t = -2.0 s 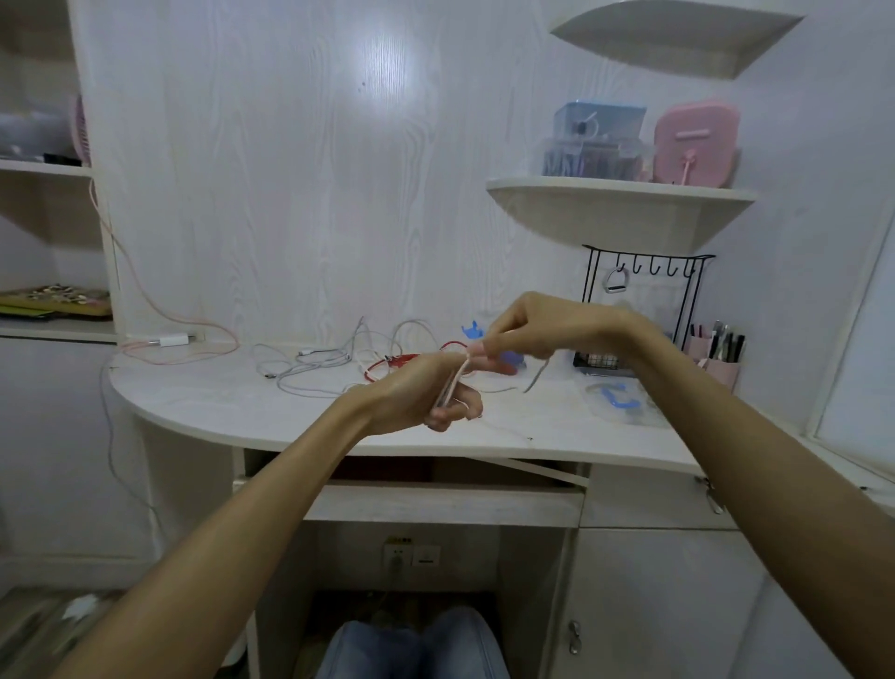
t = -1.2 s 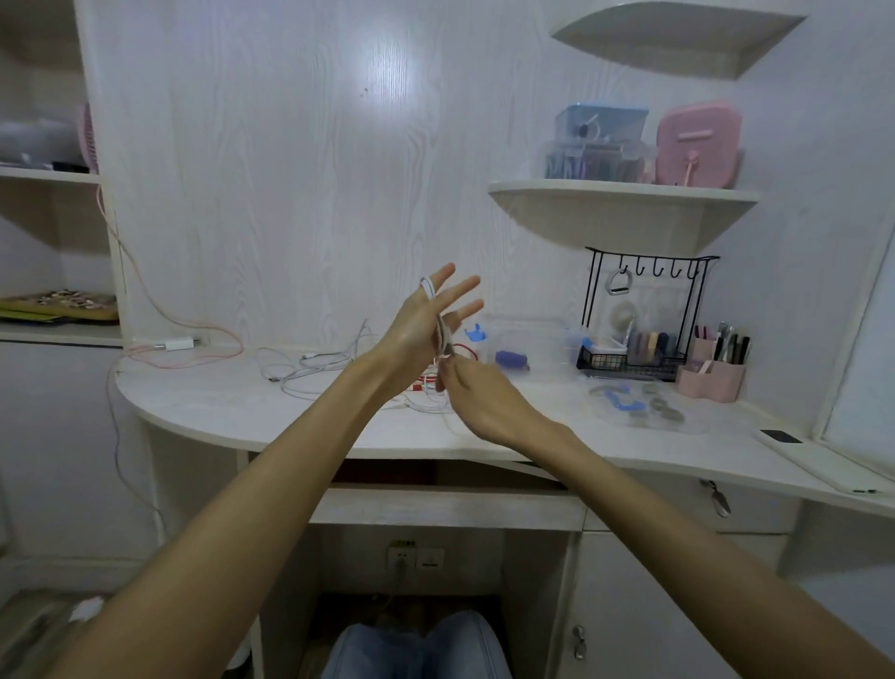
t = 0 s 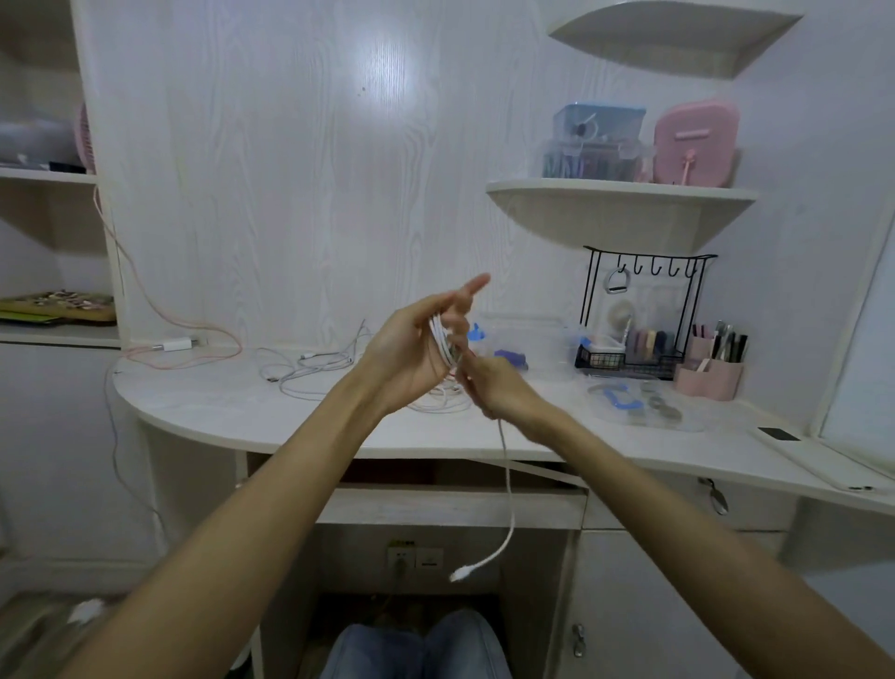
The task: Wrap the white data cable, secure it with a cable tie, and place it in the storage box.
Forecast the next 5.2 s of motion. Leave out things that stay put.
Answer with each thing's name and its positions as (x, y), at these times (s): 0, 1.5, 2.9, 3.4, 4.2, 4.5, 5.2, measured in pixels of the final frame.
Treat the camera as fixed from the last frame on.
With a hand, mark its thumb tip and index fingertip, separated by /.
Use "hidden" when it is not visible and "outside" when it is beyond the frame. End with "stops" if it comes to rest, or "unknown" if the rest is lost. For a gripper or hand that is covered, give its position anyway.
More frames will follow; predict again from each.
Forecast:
white data cable: (445, 344) (439, 344) (448, 391) (455, 371) (529, 376) (520, 378) (518, 386)
left hand: (465, 299)/(498, 282) (432, 304)/(441, 309) (454, 358)/(425, 369) (454, 333)/(447, 353) (520, 353)/(519, 369) (511, 355)/(513, 368) (510, 361)/(510, 373)
right hand: (452, 345)/(467, 387) (443, 387)/(449, 405) (465, 358)/(452, 401) (463, 355)/(450, 364) (545, 366)/(539, 377) (648, 380)/(644, 384) (611, 374)/(612, 370)

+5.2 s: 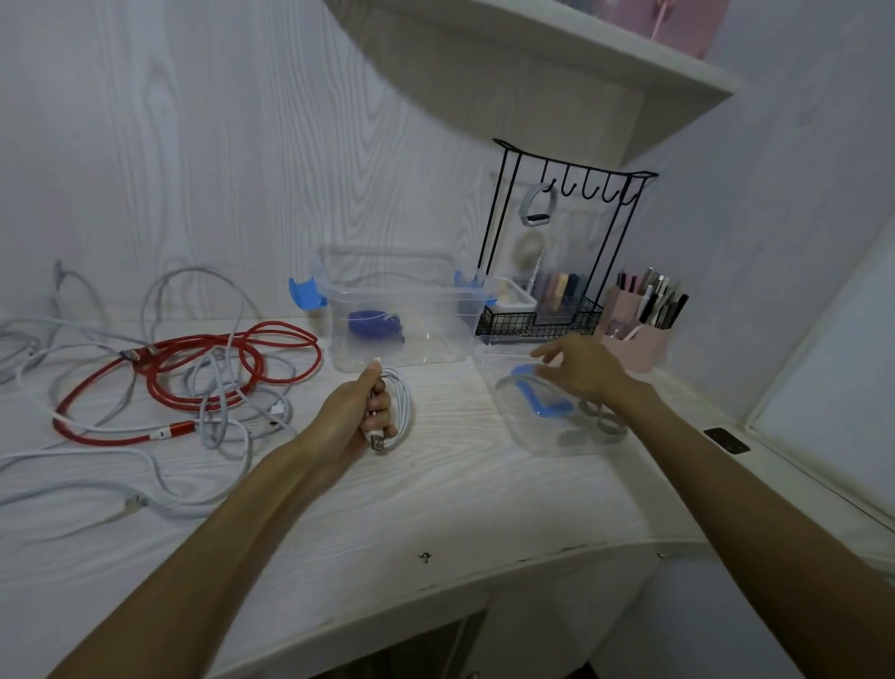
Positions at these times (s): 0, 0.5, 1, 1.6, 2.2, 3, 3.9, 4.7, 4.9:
white data cable: (393, 407) (372, 380) (276, 359) (289, 355) (279, 361) (279, 342) (281, 334) (297, 379) (301, 382)
grey cable tie: (543, 360) (470, 332) (329, 336) (300, 353) (287, 356) (299, 328) (312, 341) (303, 344) (305, 343)
left hand: (378, 358)/(379, 387) (357, 356)/(358, 363) (271, 323)/(290, 352) (269, 335)/(292, 366) (249, 330)/(292, 348) (294, 334)/(293, 325) (297, 344)/(310, 319) (313, 357)/(322, 355) (316, 358)/(326, 361)
right hand: (534, 365)/(531, 353) (471, 322)/(468, 330) (331, 330)/(326, 332) (307, 348)/(316, 364) (293, 356)/(300, 356) (292, 333)/(280, 352) (311, 339)/(300, 354) (323, 341)/(308, 335) (335, 365)/(302, 329)

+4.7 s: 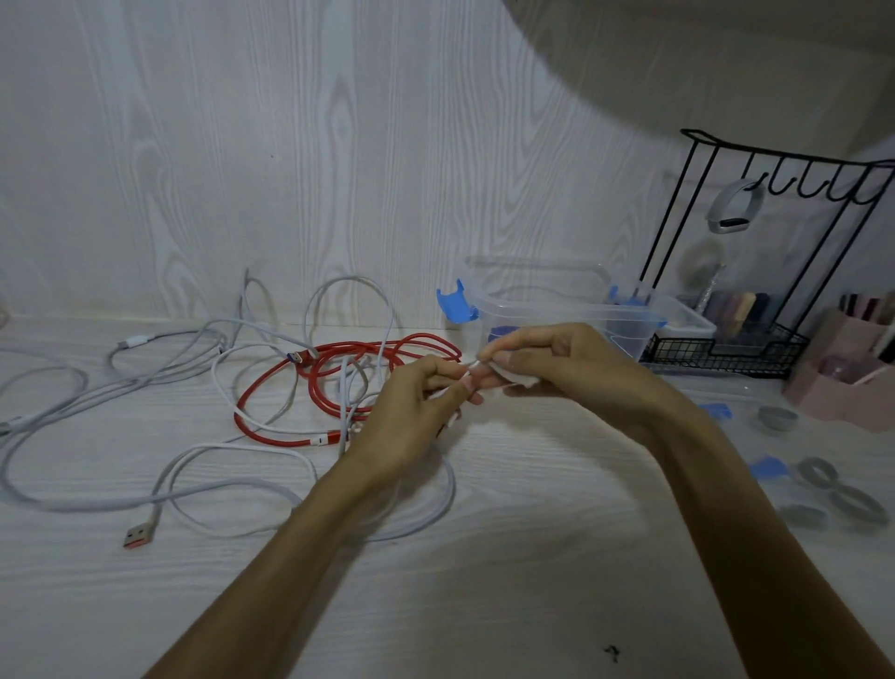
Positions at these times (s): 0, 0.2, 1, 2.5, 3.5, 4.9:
white data cable: (454, 399) (458, 403) (494, 417) (471, 376) (439, 375) (481, 382)
grey cable tie: (480, 364) (490, 364) (512, 397) (478, 374) (502, 409) (497, 350)
left hand: (473, 376)/(481, 375) (476, 378)/(487, 383) (505, 403)/(515, 403) (459, 360)/(469, 357) (428, 345)/(452, 362) (463, 347)/(487, 393)
right hand: (490, 360)/(472, 353) (510, 391)/(470, 346) (495, 387)/(491, 374) (478, 388)/(496, 338) (477, 383)/(471, 380) (487, 339)/(481, 374)

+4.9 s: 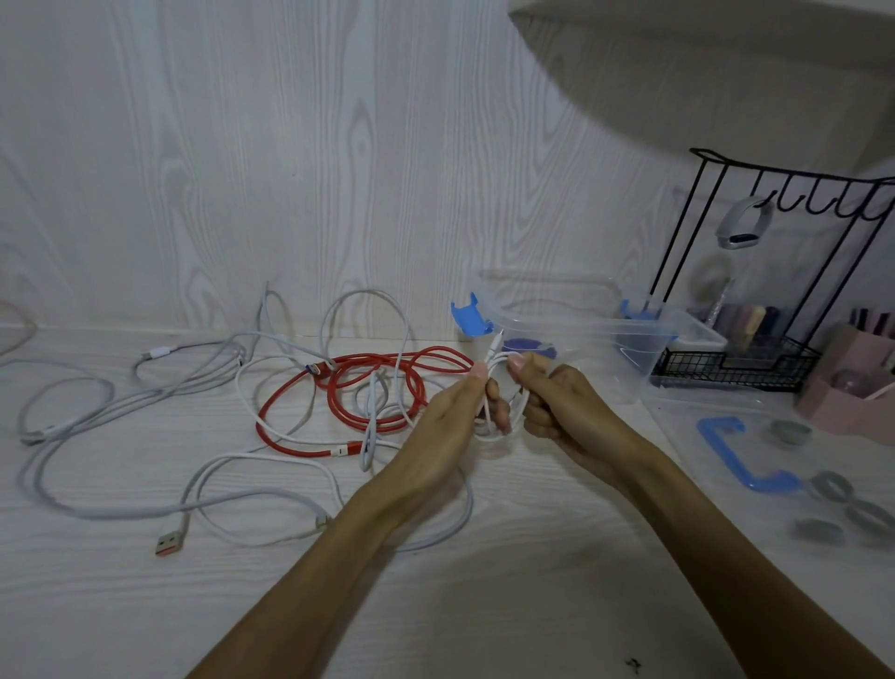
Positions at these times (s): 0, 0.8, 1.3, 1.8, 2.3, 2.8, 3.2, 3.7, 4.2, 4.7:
white data cable: (499, 395) (428, 376) (455, 373) (466, 372) (456, 365) (468, 368) (459, 371) (464, 393) (467, 435) (448, 425)
grey cable tie: (515, 364) (472, 355) (464, 372) (470, 364) (480, 371) (472, 371) (470, 373) (499, 400) (473, 364) (439, 361)
left hand: (481, 361)/(505, 406) (417, 368)/(429, 398) (438, 360)/(454, 399) (457, 366)/(477, 384) (450, 368)/(467, 378) (457, 369)/(470, 392) (449, 368)/(460, 393) (457, 365)/(462, 408) (467, 401)/(457, 441) (452, 402)/(428, 443)
right hand: (505, 353)/(501, 388) (480, 341)/(454, 358) (468, 366)/(475, 378) (467, 366)/(481, 386) (464, 368)/(451, 363) (473, 373)/(489, 390) (469, 376)/(486, 404) (489, 446)/(467, 366) (473, 393)/(473, 386) (442, 391)/(439, 385)

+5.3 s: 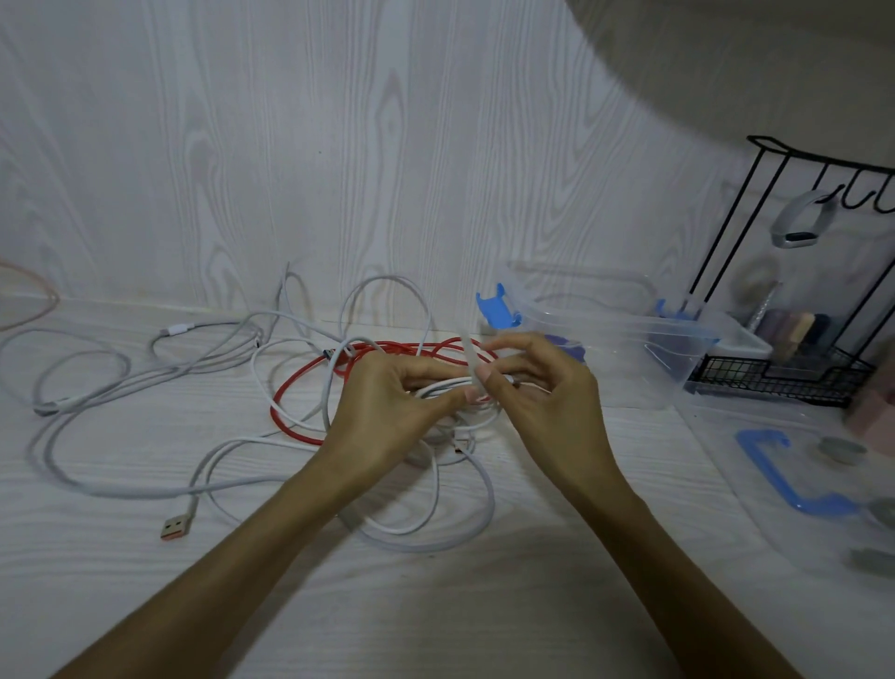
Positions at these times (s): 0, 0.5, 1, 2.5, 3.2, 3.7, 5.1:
white data cable: (466, 400) (461, 416) (461, 414) (469, 397) (460, 415) (509, 357) (679, 233)
grey cable tie: (474, 361) (483, 389) (478, 380) (481, 378) (482, 399) (556, 346) (732, 223)
left hand: (479, 392)/(481, 371) (480, 404)/(474, 387) (469, 382)/(475, 393) (471, 377)/(468, 372) (439, 328)/(461, 406) (467, 288)/(481, 337) (565, 210)/(561, 269)
right hand: (479, 366)/(479, 343) (477, 380)/(484, 407) (482, 379)/(479, 361) (480, 371)/(483, 381) (480, 390)/(446, 410) (542, 322)/(531, 352) (701, 226)/(694, 206)

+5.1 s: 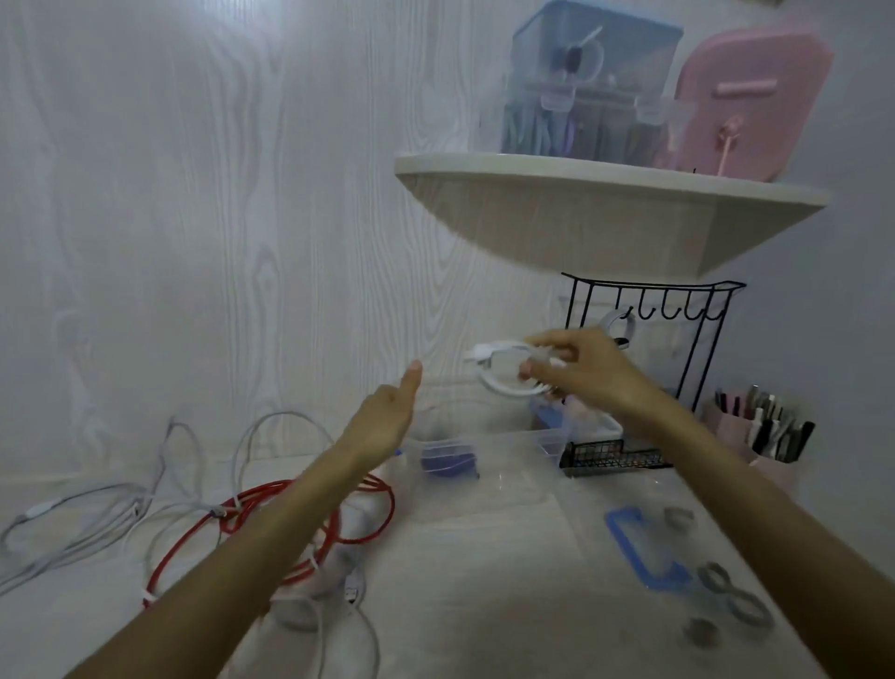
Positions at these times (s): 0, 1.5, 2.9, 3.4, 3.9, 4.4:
white data cable: (512, 368) (500, 476) stops
white cable with orange USB plug: (151, 663) (151, 663) (239, 556) (355, 425) (318, 449) (357, 476)
left hand: (417, 362)/(426, 405) (233, 568)/(227, 557) (149, 638)/(117, 662) (281, 403)/(307, 395) (78, 332)/(70, 369) (118, 440)/(101, 474)
right hand: (520, 370)/(516, 350) outside/(265, 614) (285, 538)/(279, 543) (363, 417)/(343, 428) (420, 504)/(418, 535) (418, 524)/(451, 450)

